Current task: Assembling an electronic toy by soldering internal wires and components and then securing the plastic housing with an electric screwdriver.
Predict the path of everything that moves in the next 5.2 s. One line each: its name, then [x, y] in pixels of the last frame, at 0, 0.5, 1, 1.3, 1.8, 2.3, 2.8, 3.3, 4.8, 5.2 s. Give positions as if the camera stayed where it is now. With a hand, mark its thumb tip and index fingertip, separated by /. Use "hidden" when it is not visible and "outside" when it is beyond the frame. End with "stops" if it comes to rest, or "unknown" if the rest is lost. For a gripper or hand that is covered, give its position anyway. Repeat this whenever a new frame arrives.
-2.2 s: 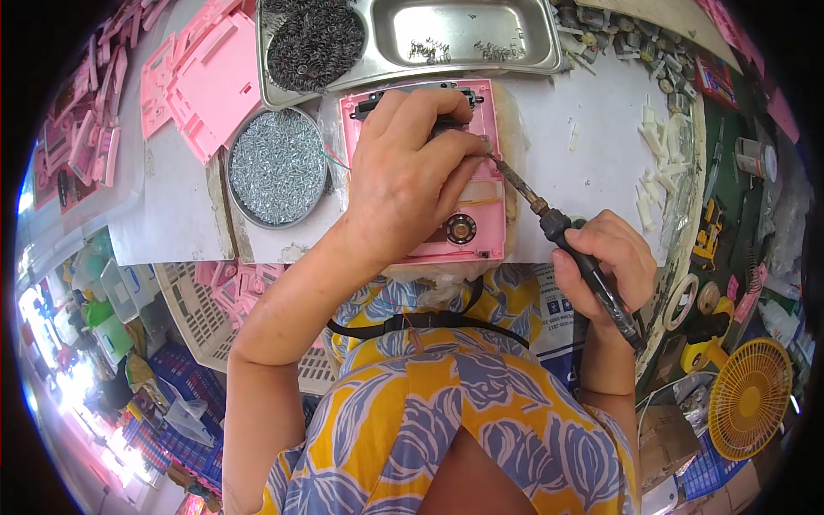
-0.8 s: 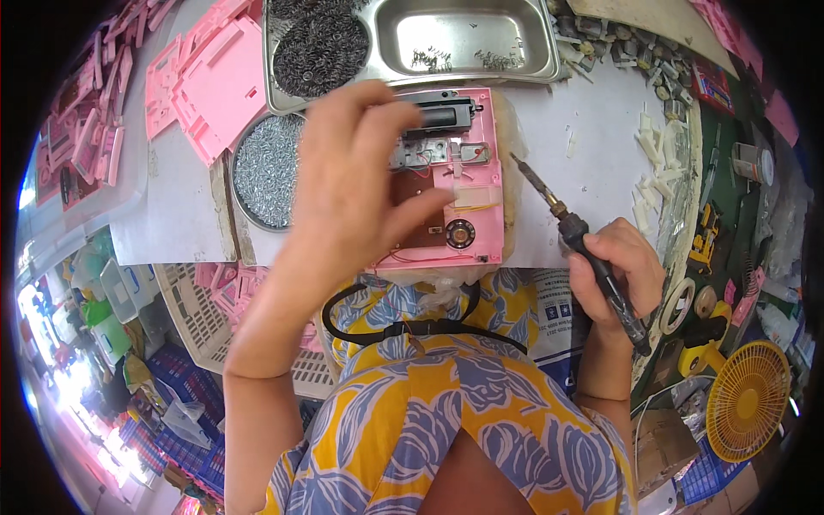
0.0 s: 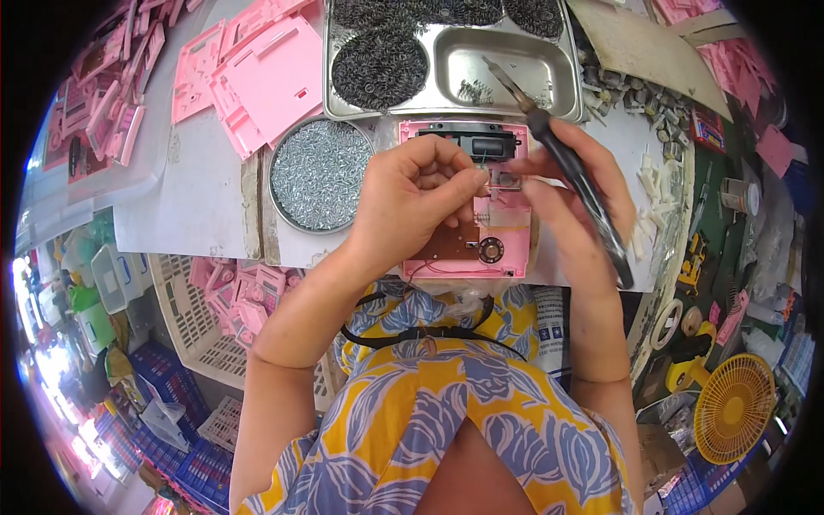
black-handled soldering iron: [568, 162] [596, 192] [575, 241] [566, 236] [563, 230] [572, 232] [564, 226] [567, 227] [612, 261] [586, 295]
left hand: [477, 177]/[472, 177] [462, 175]/[454, 170] [461, 167]/[449, 163] [460, 167]/[450, 163] [460, 166]/[449, 162] [461, 166]/[451, 161] [462, 163]/[454, 160] [463, 161]/[454, 158] [488, 237]/[490, 232] [485, 235]/[491, 224]
right hand: [530, 187]/[549, 126] [570, 213]/[594, 173] [556, 243]/[575, 218] [544, 238]/[563, 214] [541, 235]/[559, 214] [551, 239]/[569, 215] [538, 231]/[554, 206] [542, 231]/[557, 206] [603, 274]/[623, 250] [575, 306]/[588, 282]

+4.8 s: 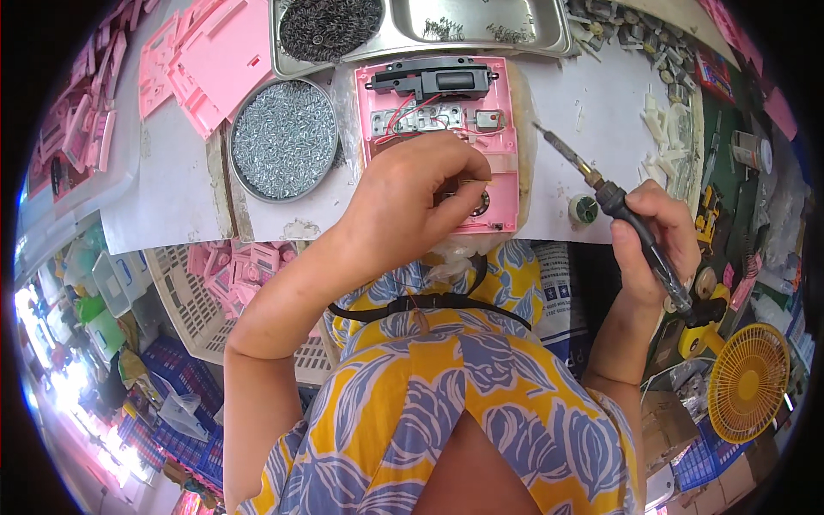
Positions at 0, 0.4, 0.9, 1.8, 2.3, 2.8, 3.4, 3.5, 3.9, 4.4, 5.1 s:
black-handled soldering iron: [621, 211] [591, 251] [582, 244] [590, 251] [603, 258] [734, 354] hidden hidden hidden hidden hidden
left hand: [472, 187]/[473, 181] [468, 185]/[474, 172] [468, 185]/[472, 173] [463, 196]/[473, 187] [466, 200]/[472, 190] [453, 190]/[467, 184] [453, 185]/[460, 168] [461, 183]/[468, 172] [452, 190]/[469, 162] [452, 130]/[466, 109] [465, 134]/[478, 115]
right hand: [610, 226]/[632, 198] [579, 264]/[593, 236] [568, 257]/[579, 228] [576, 266]/[590, 236] [586, 269]/[601, 240] [741, 322]/[741, 325] [742, 297]/[738, 269] [727, 283]/[725, 252] [497, 216]/[500, 183] [547, 181]/[552, 157] [507, 148]/[507, 132]

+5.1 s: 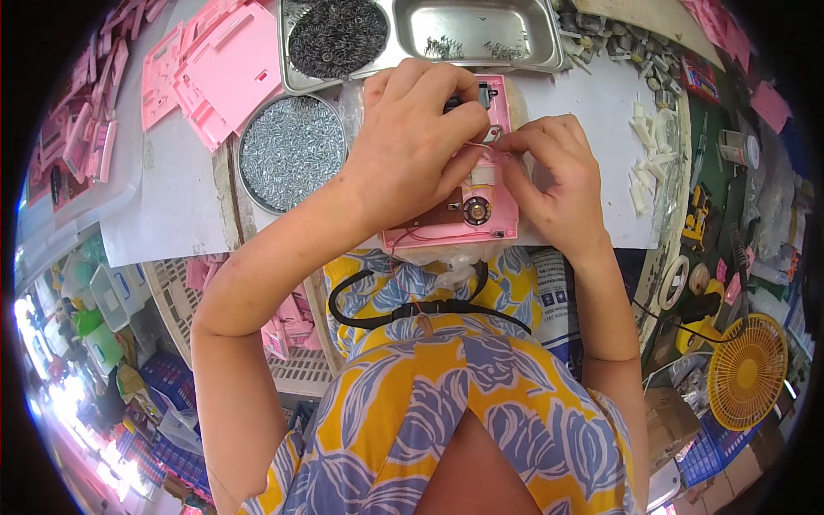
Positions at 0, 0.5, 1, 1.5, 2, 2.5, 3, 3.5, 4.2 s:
left hand: [466, 148]/[479, 130] [457, 150]/[468, 135] [438, 146]/[471, 129] [441, 197]/[475, 152] [447, 197]/[478, 152] [450, 199]/[478, 147] [406, 211]/[442, 152] [412, 244]/[448, 172] [449, 219]/[480, 145]
right hand: [506, 161]/[506, 146] [511, 142]/[518, 134] [504, 132]/[520, 138] [507, 136]/[518, 137] [507, 130]/[516, 120] [507, 128]/[509, 129] [551, 59]/[553, 64] unknown

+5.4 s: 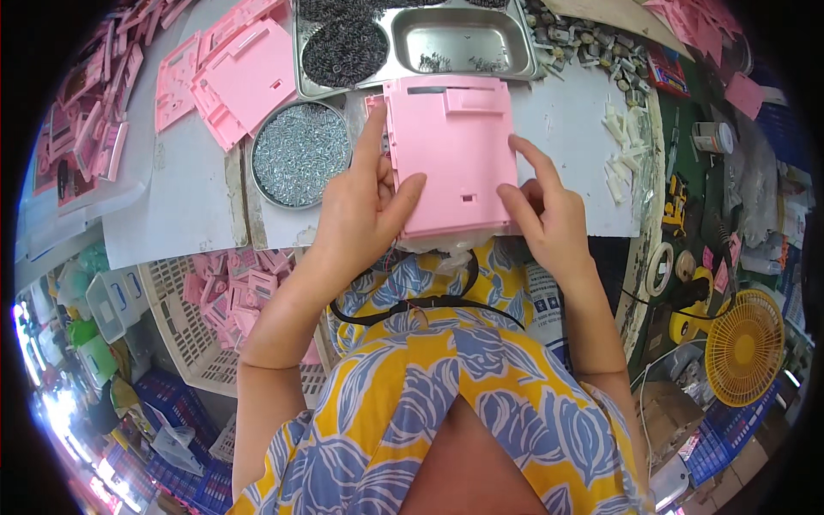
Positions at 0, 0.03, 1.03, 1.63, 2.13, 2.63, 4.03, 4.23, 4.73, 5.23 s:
pink plastic back cover: [452, 154] [451, 153] [432, 158] stops
gray electric screwdriver: hidden hidden hidden outside [589, 105] [559, 123] [664, 248] [669, 244] [656, 159] [660, 142]
left hand: [416, 180]/[380, 109] [416, 178]/[380, 107] [390, 205]/[378, 167] [313, 147]/[307, 145] [414, 187]/[415, 177] [382, 168]/[373, 159] [495, 230]/[495, 217] [499, 228]/[498, 214] [469, 168]/[465, 161] [481, 176]/[479, 166]
right hand: [505, 191]/[520, 140] [502, 188]/[515, 139] [477, 194]/[462, 150] unknown

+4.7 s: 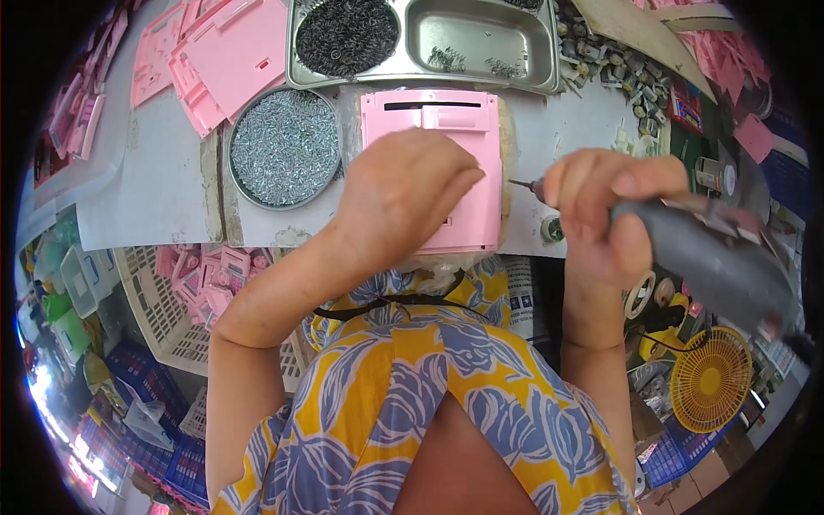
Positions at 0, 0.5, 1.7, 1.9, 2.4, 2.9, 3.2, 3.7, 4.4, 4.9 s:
gray electric screwdriver: [682, 247] [697, 225] [648, 75] [639, 73] [317, 40] [225, 86] outside outside [307, 101] [313, 107]
left hand: [472, 186]/[470, 180] [483, 194]/[483, 186] [316, 148]/[306, 142] [300, 135]/[285, 140] [358, 160]/[343, 159] [361, 163]/[348, 142] [312, 142]/[301, 141] [369, 153]/[349, 145] [318, 151]/[310, 140] [320, 139]/[309, 141]
right hand: [623, 236]/[630, 193] [648, 246]/[648, 181] [569, 68]/[579, 57] [543, 61]/[547, 58] [487, 112]/[436, 19] [363, 109]/[358, 45] [371, 24]/outside [353, 31]/[339, 2] [322, 137]/[336, 100] [317, 156]/[333, 117]

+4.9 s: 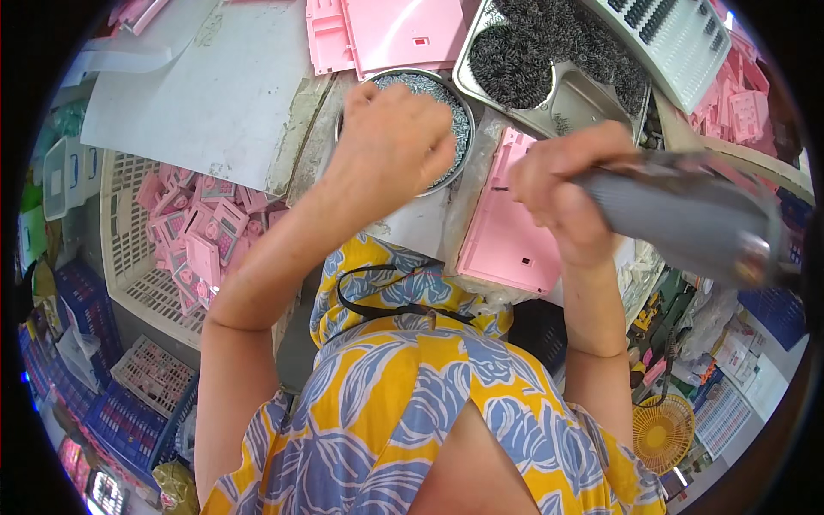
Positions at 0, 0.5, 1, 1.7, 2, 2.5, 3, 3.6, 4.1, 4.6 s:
pink toy housing with circuit board: [519, 216] [519, 216] [519, 216] [502, 253] [188, 295] hidden hidden hidden hidden hidden
pink plastic back cover: [520, 214] [520, 214] [520, 214] [501, 254] [187, 296] hidden hidden hidden hidden hidden
gray electric screwdriver: [657, 210] [680, 291] [604, 324] [728, 343] [707, 259] [705, 280] [724, 188] stops
pink toy housing with circuit board and loose wires: hidden hidden hidden hidden hidden hidden hidden [546, 229] [524, 208] [524, 210]
left hand: [444, 142]/[434, 139] [484, 230]/[491, 223] [448, 219]/[488, 212] [527, 252]/[540, 210] [196, 243]/[189, 216] unknown
right hand: [565, 198]/[570, 169] [644, 321]/[643, 255] [496, 337]/[521, 309] [725, 439]/[743, 406] [715, 311]/[720, 254] [713, 292]/[726, 239] [714, 294]/[749, 271] [592, 223]/[569, 210] [551, 199]/[567, 218] [538, 339]/[553, 326]

